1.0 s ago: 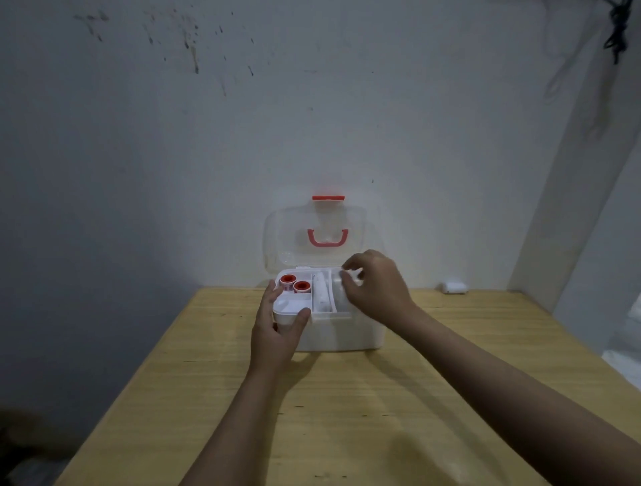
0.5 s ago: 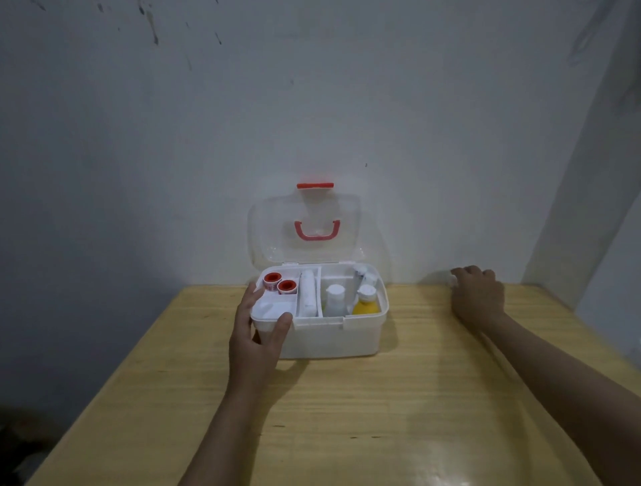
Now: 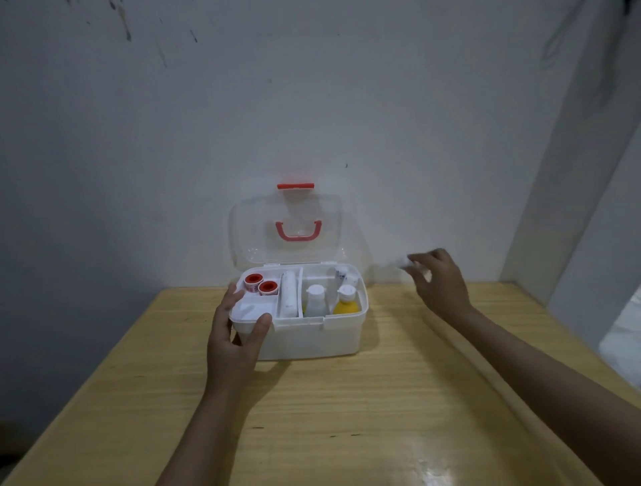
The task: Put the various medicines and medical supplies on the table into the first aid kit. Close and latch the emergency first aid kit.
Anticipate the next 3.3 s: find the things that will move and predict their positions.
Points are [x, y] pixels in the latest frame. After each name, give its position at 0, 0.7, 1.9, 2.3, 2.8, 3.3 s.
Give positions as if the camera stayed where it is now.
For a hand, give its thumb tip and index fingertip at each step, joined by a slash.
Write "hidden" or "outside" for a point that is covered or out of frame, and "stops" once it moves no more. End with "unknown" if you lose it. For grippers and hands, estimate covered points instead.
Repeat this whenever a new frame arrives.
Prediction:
small white wrapped gauze roll: [406, 264] [248, 310] [248, 310] [248, 310] hidden hidden
clear first aid kit lid with red handle and latch: [287, 228] [287, 228] [292, 280] [292, 289] [294, 289] [303, 268]
left hand: [267, 317]/[244, 289] [267, 317]/[237, 284] [272, 312]/[246, 272] [256, 306]/[252, 284] [256, 306]/[253, 283] [272, 277]/[271, 261]
right hand: [406, 267]/[410, 260] [253, 288]/[258, 274] [299, 316]/[315, 273] [298, 309]/[310, 308] [300, 324]/[309, 295] [308, 297]/[315, 272]

